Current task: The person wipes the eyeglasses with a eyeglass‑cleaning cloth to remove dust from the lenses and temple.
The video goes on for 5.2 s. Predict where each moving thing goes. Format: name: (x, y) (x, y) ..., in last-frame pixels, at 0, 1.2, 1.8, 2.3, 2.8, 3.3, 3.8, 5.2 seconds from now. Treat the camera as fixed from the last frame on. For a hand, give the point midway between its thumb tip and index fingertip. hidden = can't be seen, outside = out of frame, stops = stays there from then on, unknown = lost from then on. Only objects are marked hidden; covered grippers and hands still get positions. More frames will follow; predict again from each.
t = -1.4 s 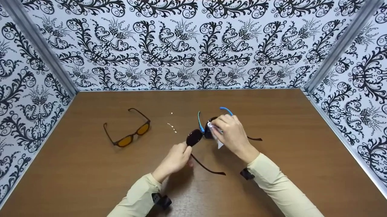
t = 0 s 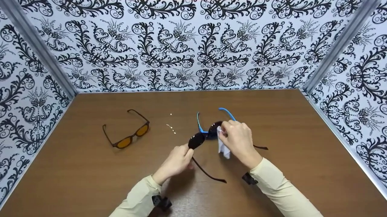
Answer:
dark brown sunglasses: (206, 134) (206, 135) (203, 131) (197, 127) (186, 120) (189, 119) (194, 121) (206, 132)
white cleaning cloth: (223, 143) (220, 145) (215, 130) (228, 128) (245, 123) (238, 133) (234, 133) (227, 128)
left hand: (194, 154) (194, 156) (195, 152) (186, 149) (178, 142) (179, 140) (184, 143) (194, 151)
right hand: (223, 133) (223, 135) (224, 124) (236, 120) (254, 115) (241, 124) (236, 125) (231, 122)

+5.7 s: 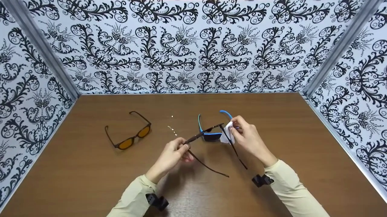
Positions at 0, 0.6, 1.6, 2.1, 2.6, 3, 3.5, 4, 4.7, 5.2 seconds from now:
dark brown sunglasses: (203, 133) (198, 128) (181, 119) (182, 117) (189, 121) (195, 125) (202, 131) (206, 135) (195, 127) (182, 117)
white cleaning cloth: (227, 134) (229, 139) (228, 147) (225, 147) (225, 144) (221, 140) (220, 135) (217, 133) (217, 140) (221, 141)
left hand: (191, 149) (186, 144) (170, 136) (171, 136) (178, 141) (183, 144) (190, 150) (194, 152) (184, 146) (173, 136)
right hand: (232, 128) (232, 133) (230, 140) (228, 139) (230, 135) (227, 134) (227, 131) (226, 130) (226, 138) (230, 137)

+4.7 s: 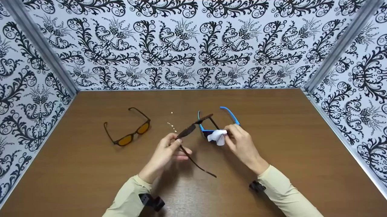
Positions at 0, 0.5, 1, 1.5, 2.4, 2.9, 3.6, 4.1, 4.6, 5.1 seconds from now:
dark brown sunglasses: (195, 124) (182, 113) (178, 110) (179, 108) (185, 106) (199, 115) (199, 114) (194, 111) (190, 109) (188, 103)
white cleaning cloth: (217, 137) (221, 138) (219, 137) (209, 140) (191, 133) (188, 127) (190, 131) (207, 129) (217, 125) (216, 121)
left hand: (184, 143) (173, 133) (171, 130) (172, 128) (181, 128) (185, 128) (186, 128) (181, 124) (176, 122) (176, 118)
right hand: (226, 134) (230, 134) (227, 133) (216, 134) (194, 130) (192, 125) (193, 133) (210, 132) (223, 127) (218, 123)

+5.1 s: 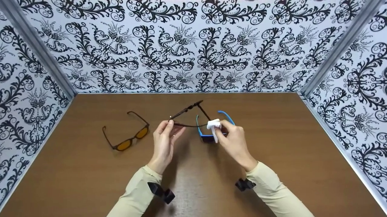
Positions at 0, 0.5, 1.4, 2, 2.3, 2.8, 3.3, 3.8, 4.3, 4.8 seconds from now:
dark brown sunglasses: (187, 109) (188, 117) (191, 124) (181, 123) (173, 125) (168, 122) (180, 116) (176, 127) stops
white cleaning cloth: (214, 127) (201, 131) (189, 137) (212, 135) (226, 136) (236, 144) (239, 146) (239, 149) (242, 161) (243, 168)
left hand: (175, 124) (182, 130) (182, 134) (170, 131) (159, 131) (165, 127) (179, 130) (172, 141) (186, 134) (203, 139)
right hand: (216, 129) (203, 132) (189, 140) (217, 136) (232, 135) (245, 142) (247, 144) (246, 147) (249, 159) (250, 166)

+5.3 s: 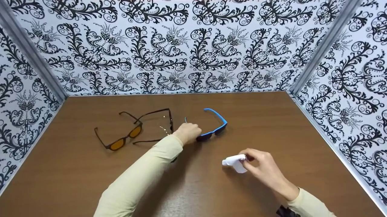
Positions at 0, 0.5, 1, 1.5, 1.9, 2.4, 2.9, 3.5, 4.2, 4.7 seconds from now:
white cleaning cloth: (235, 163) (228, 144) (216, 121) (206, 127) (206, 128) (204, 133) (205, 125) (207, 127) (207, 139) (224, 125)
blue-framed sunglasses: (211, 133) (214, 121) (211, 116) (205, 119) (202, 119) (203, 116) (204, 123) (203, 122) (195, 121) (198, 125)
left hand: (195, 138) (203, 140) (208, 141) (206, 143) (208, 143) (208, 142) (209, 149) (207, 147) (202, 145) (201, 151)
right hand: (241, 161) (232, 141) (219, 118) (208, 130) (210, 130) (205, 135) (205, 126) (209, 129) (206, 140) (221, 119)

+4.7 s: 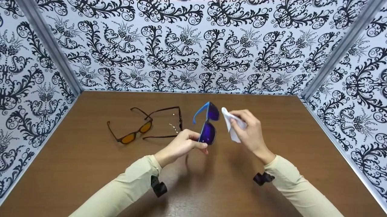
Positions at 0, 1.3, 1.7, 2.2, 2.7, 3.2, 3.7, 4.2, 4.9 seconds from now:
white cleaning cloth: (233, 125) (231, 124) (226, 128) (226, 127) (233, 132) (224, 137) (225, 149) (224, 152) (219, 155)
blue-framed sunglasses: (209, 122) (216, 132) (213, 128) (215, 132) (214, 136) (213, 136) (213, 129) (213, 127) (214, 117)
left hand: (209, 148) (211, 159) (209, 154) (208, 158) (206, 161) (207, 161) (207, 154) (202, 146) (199, 130)
right hand: (231, 118) (227, 116) (222, 125) (223, 123) (229, 124) (220, 133) (222, 139) (221, 144) (218, 146)

